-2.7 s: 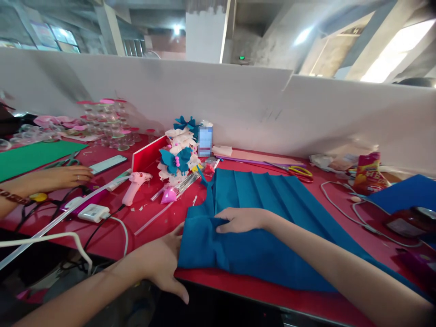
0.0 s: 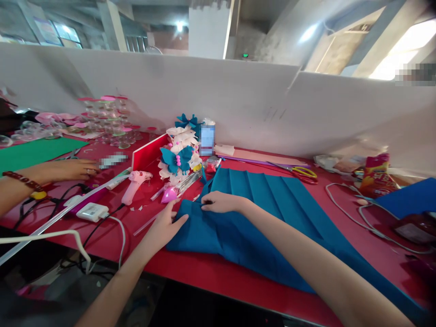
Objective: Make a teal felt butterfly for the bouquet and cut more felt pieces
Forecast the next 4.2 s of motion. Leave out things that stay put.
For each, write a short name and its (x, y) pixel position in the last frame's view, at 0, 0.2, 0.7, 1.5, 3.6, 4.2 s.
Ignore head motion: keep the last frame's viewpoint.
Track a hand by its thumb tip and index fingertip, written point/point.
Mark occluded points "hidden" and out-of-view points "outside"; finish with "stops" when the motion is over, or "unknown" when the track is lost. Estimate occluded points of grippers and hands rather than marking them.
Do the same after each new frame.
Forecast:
teal felt sheet: (266, 229) (265, 229) (265, 230) (269, 235) (268, 220) (272, 224)
left hand: (188, 213)/(180, 200) (185, 219)/(180, 204) (181, 219)/(186, 216) (183, 222)/(186, 216) (183, 224)/(182, 213) (183, 226)/(182, 215)
right hand: (202, 209)/(207, 213) (198, 208)/(207, 213) (199, 217)/(209, 213) (209, 218)/(213, 214) unknown

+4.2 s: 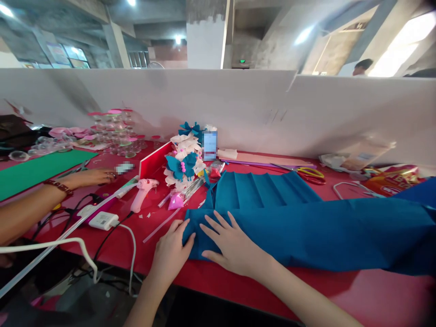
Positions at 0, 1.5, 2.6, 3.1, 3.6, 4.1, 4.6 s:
teal felt sheet: (279, 227) (277, 231) (279, 246) (278, 243) (308, 212) (292, 236) (290, 229)
left hand: (190, 232)/(189, 220) (201, 253)/(210, 248) (205, 273)/(223, 270) (203, 283)/(220, 279) (287, 317)/(299, 306) (299, 306)/(304, 293) (300, 298)/(303, 292)
right hand: (202, 255)/(199, 227) (229, 265)/(216, 256) unknown

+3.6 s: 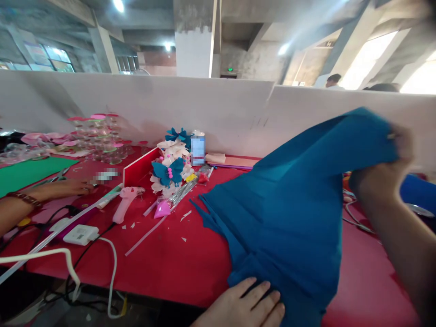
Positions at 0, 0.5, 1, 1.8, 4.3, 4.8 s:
teal felt sheet: (286, 213) (274, 237) (273, 231) (268, 233) hidden (233, 253)
left hand: (271, 320)/(282, 307) (281, 307)/(287, 294) (283, 299)/(285, 293) (283, 311)/(286, 294) unknown
right hand: (400, 160)/(335, 160) (297, 259)/(260, 261) (321, 226)/(296, 211) (254, 194)/(258, 190) unknown

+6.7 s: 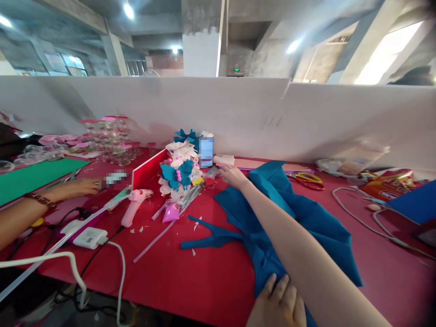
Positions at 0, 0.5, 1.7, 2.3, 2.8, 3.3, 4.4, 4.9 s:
teal felt sheet: (279, 227) (281, 236) (289, 234) (279, 214) (281, 220) (282, 219) (288, 229) (288, 229)
white marker pen with blue end: hidden hidden hidden hidden (317, 250) (317, 250) (272, 309) (392, 277)
small clear marker cap: hidden hidden hidden hidden hidden (307, 239) (260, 305) (191, 292)
left hand: (293, 298)/(292, 281) (276, 320)/(284, 307) (277, 325)/(285, 309) (289, 319)/(311, 298) outside/(315, 313) (275, 295)/(281, 269) (250, 296)/(252, 309) (198, 289)/(199, 287)
right hand: (221, 173)/(219, 172) (302, 187)/(316, 197) unknown

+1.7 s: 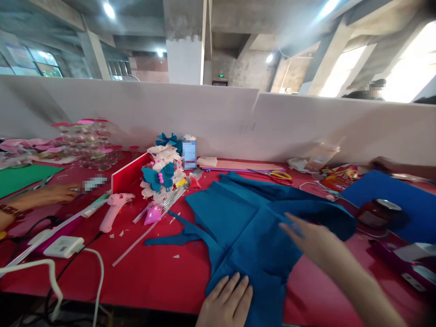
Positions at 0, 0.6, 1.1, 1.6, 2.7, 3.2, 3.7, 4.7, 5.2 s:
teal felt sheet: (252, 223) (250, 208) (249, 212) (248, 210) (252, 218) (252, 218) (252, 218) (249, 212) (250, 209)
white marker pen with blue end: hidden hidden (280, 236) (274, 233) (236, 285) (315, 245) (317, 291) (272, 267) (272, 303)
small clear marker cap: hidden hidden hidden (269, 226) (228, 285) (167, 283) (176, 243) stops
left hand: (244, 302)/(252, 289) (256, 297)/(272, 276) outside/(274, 287) (244, 278)/(250, 255) (220, 279)/(221, 289) (172, 278)/(175, 278) (195, 268)/(199, 247) (243, 314)/(245, 274) (227, 262)/(235, 264)

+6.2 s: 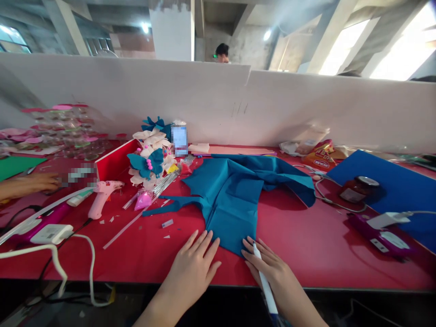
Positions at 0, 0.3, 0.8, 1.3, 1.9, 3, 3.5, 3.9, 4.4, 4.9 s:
white marker pen with blue end: (265, 282) (277, 283) (250, 264) (249, 267) (276, 291) (228, 212) (235, 217) (232, 213) (232, 218) (234, 222)
left hand: (216, 258)/(220, 240) (229, 263)/(229, 241) (230, 256)/(237, 237) (231, 254)/(237, 238) (236, 275)/(236, 245) (239, 271)/(226, 235) (236, 270)/(226, 236) (237, 272)/(226, 236) (240, 283)/(223, 237) (230, 290)/(223, 236)
right hand: (250, 260)/(239, 255) (258, 265)/(250, 255) (257, 259)/(243, 248) (257, 260)/(237, 243) (262, 276)/(249, 265) (228, 203)/(222, 213) (232, 211)/(230, 216) (230, 207)/(231, 211) (226, 211)/(232, 219) (225, 216)/(232, 224)

